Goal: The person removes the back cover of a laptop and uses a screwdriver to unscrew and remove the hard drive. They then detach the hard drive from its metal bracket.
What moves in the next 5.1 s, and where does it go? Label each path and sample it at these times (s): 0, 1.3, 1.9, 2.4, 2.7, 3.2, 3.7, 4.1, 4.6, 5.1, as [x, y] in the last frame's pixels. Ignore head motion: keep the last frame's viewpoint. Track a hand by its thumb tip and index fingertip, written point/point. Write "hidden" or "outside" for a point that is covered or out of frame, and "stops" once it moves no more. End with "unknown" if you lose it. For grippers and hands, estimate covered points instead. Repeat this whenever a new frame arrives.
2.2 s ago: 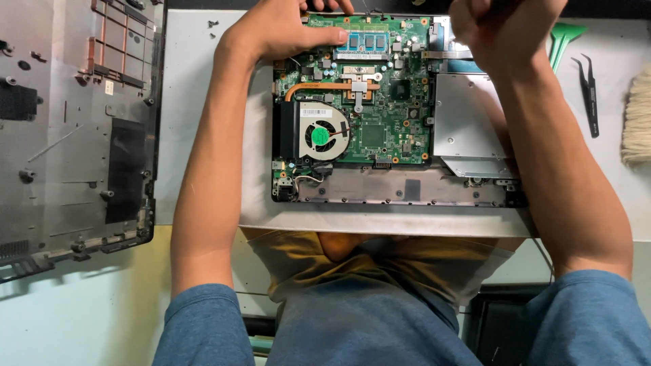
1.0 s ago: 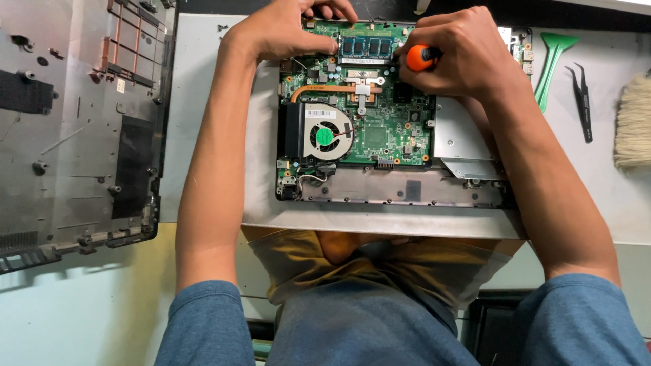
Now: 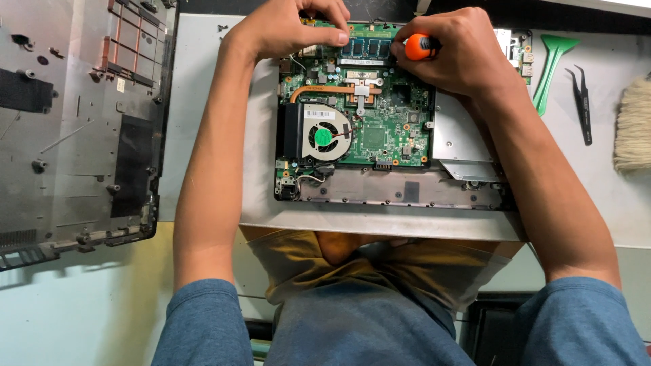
orange and black screwdriver: [419, 47] [417, 45] [419, 40] [423, 32] [422, 27] [432, 29] [528, 3] outside [429, 54] [427, 46]
blue RAM module: [365, 49] [367, 52] [368, 52] [369, 47] [369, 45] [372, 36] outside outside outside hidden
left hand: [347, 44]/[341, 43] [350, 52]/[342, 51] [350, 47]/[341, 47] [352, 41]/[344, 41] [349, 37]/[345, 41] [355, 24]/[347, 24] [364, 18]/[358, 25] [348, 20]/[356, 28] [353, 31]/[353, 27] [349, 31]/[355, 25]
right hand: [393, 51]/[399, 45] [392, 52]/[399, 47] [392, 46]/[395, 48] [392, 41]/[398, 41] [391, 40]/[398, 41] [402, 29]/[407, 32] outside outside [408, 57]/[395, 37] [410, 50]/[402, 44]

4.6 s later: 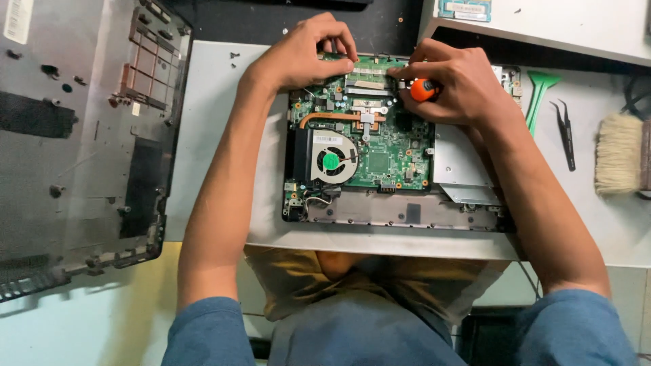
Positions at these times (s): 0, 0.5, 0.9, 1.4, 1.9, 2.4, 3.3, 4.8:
orange and black screwdriver: [423, 90] [422, 84] [428, 73] [459, 58] [487, 44] [453, 72] [440, 84] [430, 68]
left hand: [352, 67]/[353, 63] [348, 67]/[354, 62] [355, 65]/[349, 66] [369, 51]/[365, 57] [346, 34]/[334, 49] [330, 37]/[335, 39] [333, 35]/[309, 53] [293, 61]/[291, 54]
right hand: [403, 92]/[392, 73] [406, 86]/[398, 81] [397, 78]/[405, 70] unknown

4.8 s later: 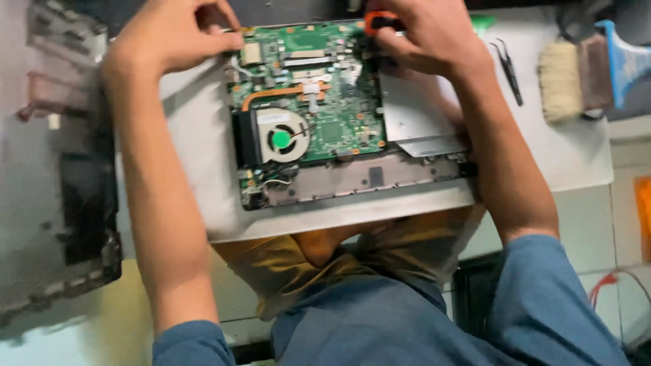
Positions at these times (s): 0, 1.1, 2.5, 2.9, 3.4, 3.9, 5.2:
orange and black screwdriver: [380, 23] [392, 16] stops
black curved tweezers: [509, 72] [526, 10] hidden hidden hidden hidden hidden
left hand: [238, 42]/[234, 35] [223, 22]/[217, 33] [236, 34]/[238, 35] [236, 38]/[239, 35] [232, 39]/[242, 34] [240, 37]/[245, 35] [228, 33]/[245, 36]
right hand: [385, 29]/[376, 15] [536, 21]/[526, 24] [271, 41]/[299, 58] [272, 36]/[299, 55] [274, 39]/[299, 59] [271, 39]/[302, 56] [271, 34]/[299, 49]

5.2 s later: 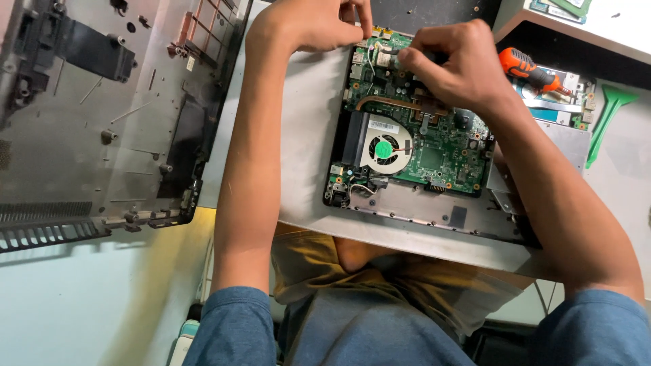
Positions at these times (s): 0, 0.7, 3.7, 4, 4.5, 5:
orange and black screwdriver: [531, 72] hidden hidden hidden [597, 107] [597, 99]
left hand: [353, 35]/[367, 42] [351, 45]/[338, 46] [459, 51]/[431, 34] [489, 117]/[522, 95] [477, 131]/[488, 129] [507, 92]/[492, 93]
right hand: [399, 52]/[416, 73] outside unknown

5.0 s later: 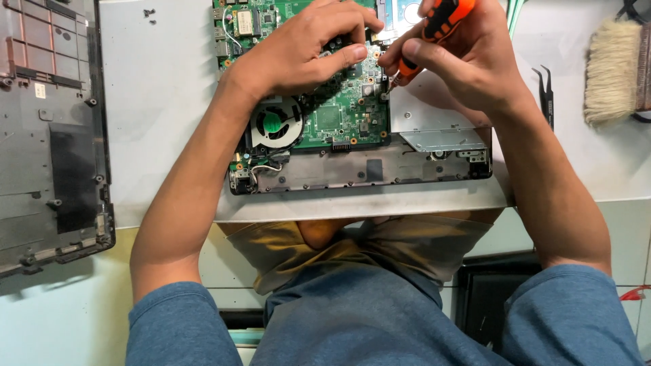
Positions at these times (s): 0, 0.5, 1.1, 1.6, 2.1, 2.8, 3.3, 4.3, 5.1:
orange and black screwdriver: [431, 36] [427, 35] [416, 43] [399, 72] [408, 63] [420, 50] [442, 11] hidden [407, 77]
left hand: [365, 49]/[351, 53] [365, 73]/[359, 64] [363, 73]/[358, 63] [358, 70]/[354, 65] [363, 67]/[358, 61] [374, 55]/[370, 49] [375, 63]/[372, 55] outside [83, 1]/[81, 14]
right hand: [406, 45]/[423, 28] [399, 48]/[419, 30] [375, 67]/[405, 18] [360, 88]/[390, 55] [371, 64]/[433, 63] [401, 66]/[395, 32] [415, 61]/[419, 47] [397, 70]/[391, 69] [389, 85]/[378, 42]

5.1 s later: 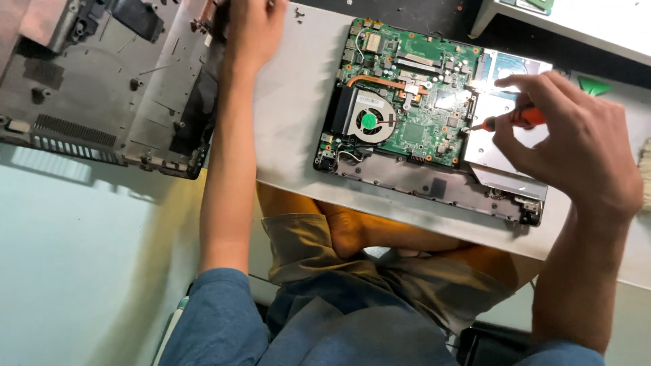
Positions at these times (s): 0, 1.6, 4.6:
orange and black screwdriver: [519, 118] [539, 98] [568, 99]
left hand: outside [504, 134]/[532, 104] [489, 97]/[503, 76]
right hand: [500, 120]/[504, 85] [520, 118]/[538, 97] [516, 120]/[547, 100]

